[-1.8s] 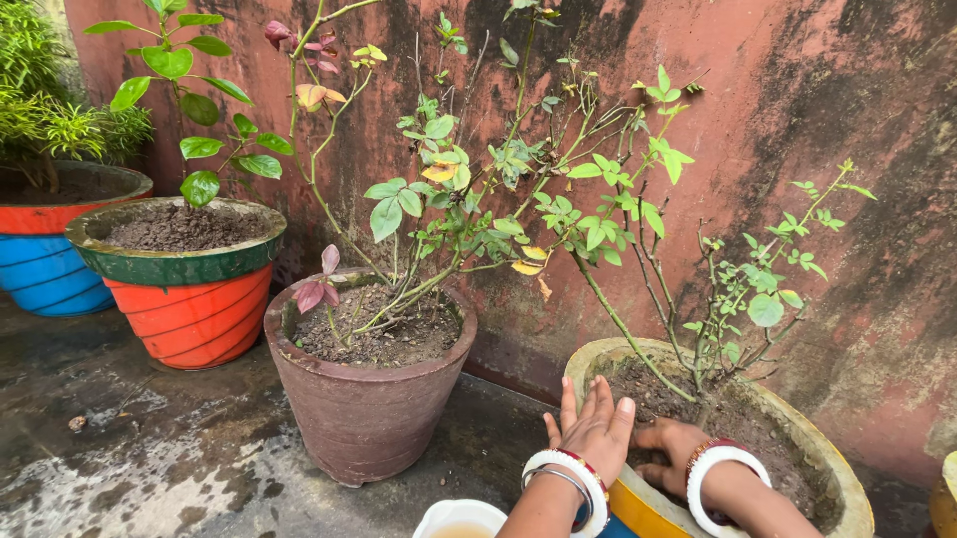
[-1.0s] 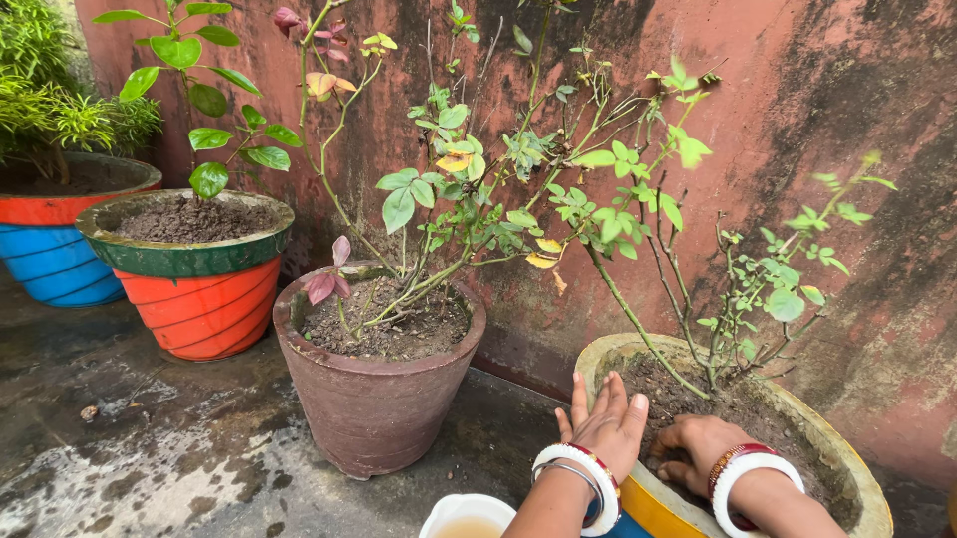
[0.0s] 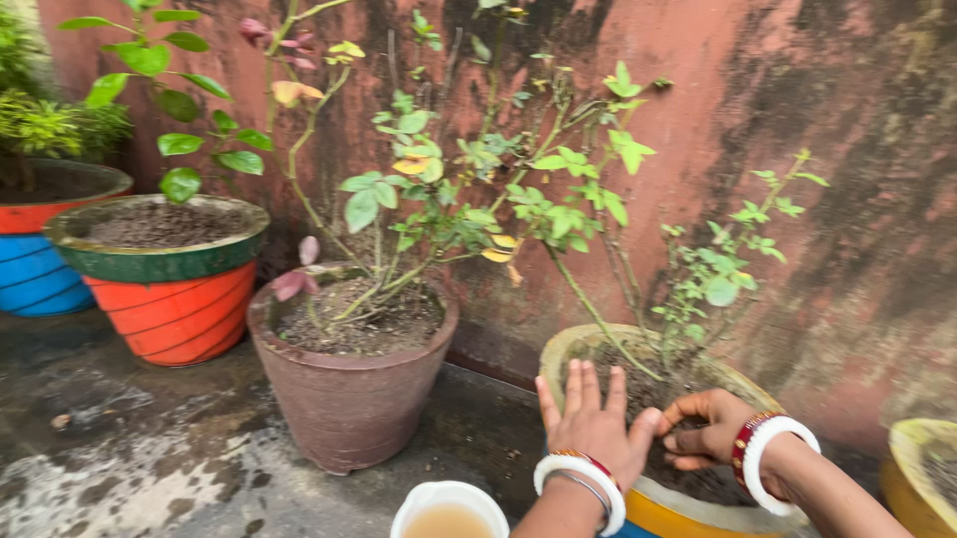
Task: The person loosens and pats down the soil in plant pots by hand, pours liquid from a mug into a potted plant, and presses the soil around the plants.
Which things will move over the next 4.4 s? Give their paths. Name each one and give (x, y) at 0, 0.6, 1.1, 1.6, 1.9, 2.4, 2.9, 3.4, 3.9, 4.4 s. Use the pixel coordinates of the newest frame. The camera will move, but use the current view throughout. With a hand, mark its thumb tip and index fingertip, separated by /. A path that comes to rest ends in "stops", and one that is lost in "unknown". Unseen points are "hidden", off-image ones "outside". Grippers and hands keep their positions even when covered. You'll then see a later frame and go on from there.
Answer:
left hand: (657, 410)/(612, 364) (752, 464)/(709, 380) (745, 465)/(702, 383) (614, 404)/(613, 380) (611, 402)/(610, 361) (609, 416)/(606, 352) (609, 417)/(606, 352) (639, 421)/(603, 369) (647, 420)/(597, 361) (646, 425)/(593, 370)
right hand: (665, 441)/(659, 433) (838, 506)/(833, 494) (829, 519)/(823, 508) (763, 465)/(731, 460) (718, 479)/(685, 481) (719, 429)/(688, 409) (696, 454)/(684, 440) (675, 375)/(680, 374) (649, 383)/(650, 383) (640, 384)/(633, 375)

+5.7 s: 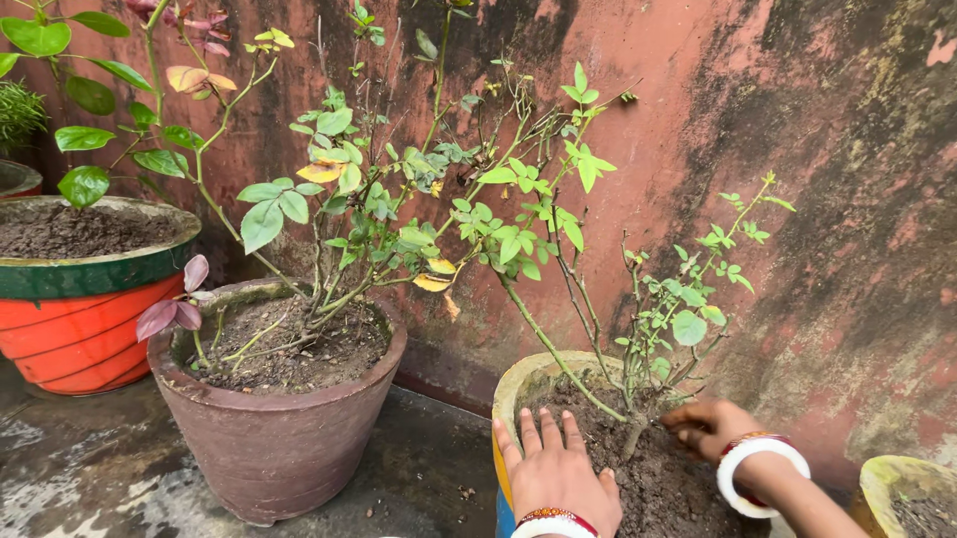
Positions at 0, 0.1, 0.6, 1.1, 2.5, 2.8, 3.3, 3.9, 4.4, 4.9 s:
left hand: (607, 477)/(555, 414) (604, 479)/(553, 414) (595, 483)/(555, 415) (597, 481)/(556, 416) (594, 479)/(558, 416) (595, 478)/(560, 418) (594, 471)/(567, 410) (673, 486)/(624, 418) (668, 492)/(641, 439) (644, 493)/(637, 430)
right hand: (673, 432)/(664, 420) (668, 447)/(651, 432) (671, 447)/(658, 433) (671, 464)/(661, 449) (673, 458)/(670, 452) (672, 452)/(677, 447) (696, 491)/(699, 485) (699, 513)/(702, 507) (727, 508)/(725, 503) (733, 525)/(725, 502)

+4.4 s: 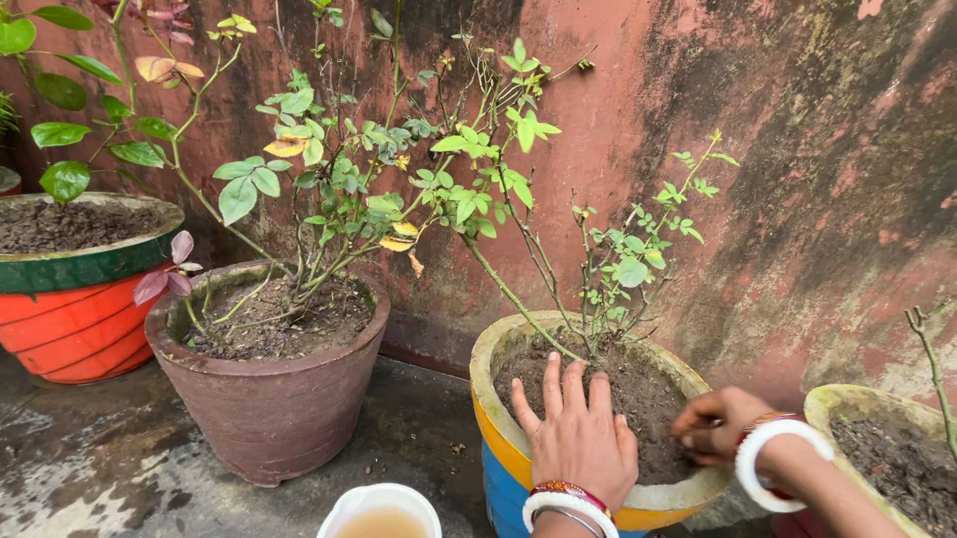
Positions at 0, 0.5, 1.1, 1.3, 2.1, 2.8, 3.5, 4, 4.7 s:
left hand: (620, 423)/(598, 381) (600, 426)/(595, 374) (602, 419)/(596, 367) (604, 424)/(599, 370) (603, 426)/(592, 367) (613, 426)/(589, 358) (607, 420)/(588, 354) (605, 434)/(591, 361) (609, 434)/(592, 364)
right hand: (684, 441)/(684, 438) (689, 455)/(683, 436) (664, 472)/(661, 454) (661, 485)/(667, 448) (674, 411)/(646, 385) (619, 369)/(610, 364) (648, 401)/(633, 391) (674, 427)/(649, 409) (681, 454)/(685, 433)

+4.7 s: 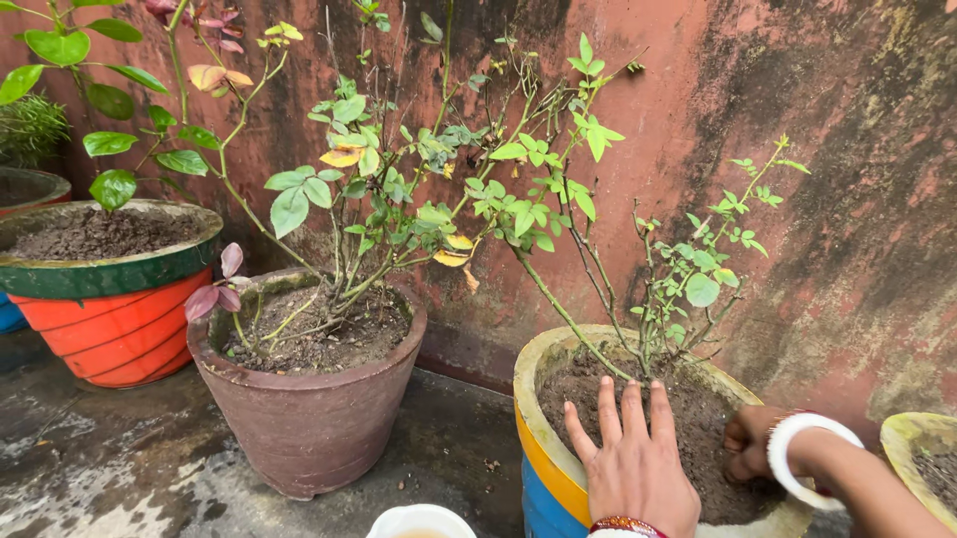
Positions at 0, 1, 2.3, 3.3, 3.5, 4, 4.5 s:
left hand: (667, 460)/(647, 383) (660, 456)/(642, 365) (663, 455)/(639, 365) (668, 454)/(644, 366) (666, 457)/(642, 369) (631, 429)/(601, 352) (584, 415)/(557, 340)
right hand: (740, 481)/(742, 457) (712, 446)/(706, 430) (696, 401)/(675, 377) (704, 482)/(699, 432) (705, 468)/(701, 436) (683, 396)/(682, 386) (716, 508)/(683, 512)

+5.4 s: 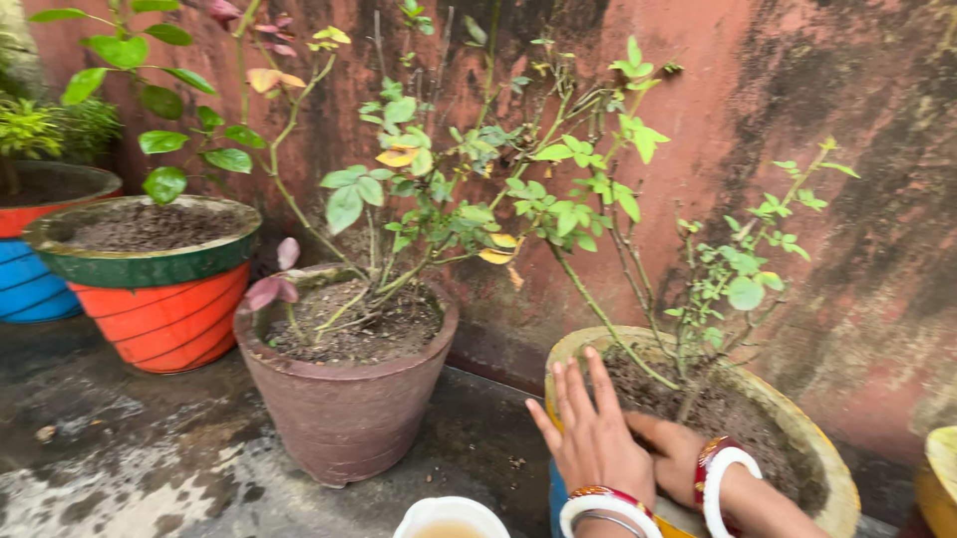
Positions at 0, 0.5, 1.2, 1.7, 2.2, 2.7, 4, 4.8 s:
left hand: (611, 425)/(581, 347) (615, 427)/(579, 349) (620, 424)/(582, 348) (714, 442)/(650, 372) (739, 477)/(656, 389) (727, 455)/(647, 384) (693, 420)/(634, 376) (688, 414)/(633, 378)
right hand: (632, 458)/(605, 418) (627, 438)/(598, 381) (659, 460)/(620, 421) (704, 463)/(685, 454) (727, 491)/(694, 485) (747, 467)/(728, 432) (711, 412)/(706, 396) (733, 410)/(709, 373)

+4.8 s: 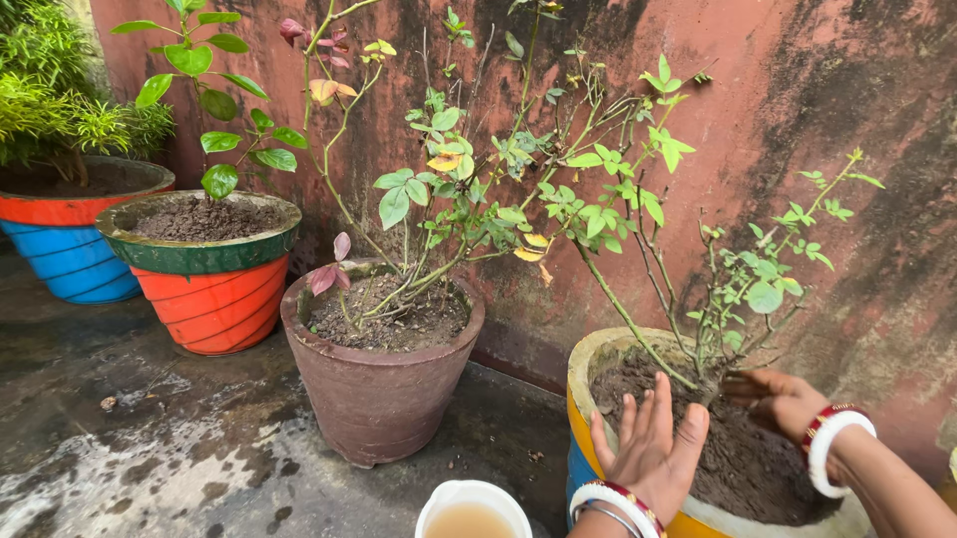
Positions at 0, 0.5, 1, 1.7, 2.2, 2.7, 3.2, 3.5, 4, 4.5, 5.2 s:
left hand: (705, 408)/(653, 376) (703, 412)/(649, 374) (708, 412)/(656, 381) (712, 415)/(652, 374) (721, 419)/(657, 375) (722, 419)/(657, 375) (720, 415)/(659, 375) (717, 415)/(657, 372) (715, 419)/(655, 379) (713, 412)/(658, 375) (622, 445)/(614, 396)
right hand: (751, 414)/(728, 378) (717, 378)/(704, 372) (731, 401)/(721, 391) (735, 424)/(718, 402) (765, 435)/(744, 410) (792, 454)/(778, 440) (745, 418)/(724, 395) (736, 409)/(715, 381) (731, 377)/(724, 380) (775, 409)/(758, 402) (675, 425)/(659, 405)

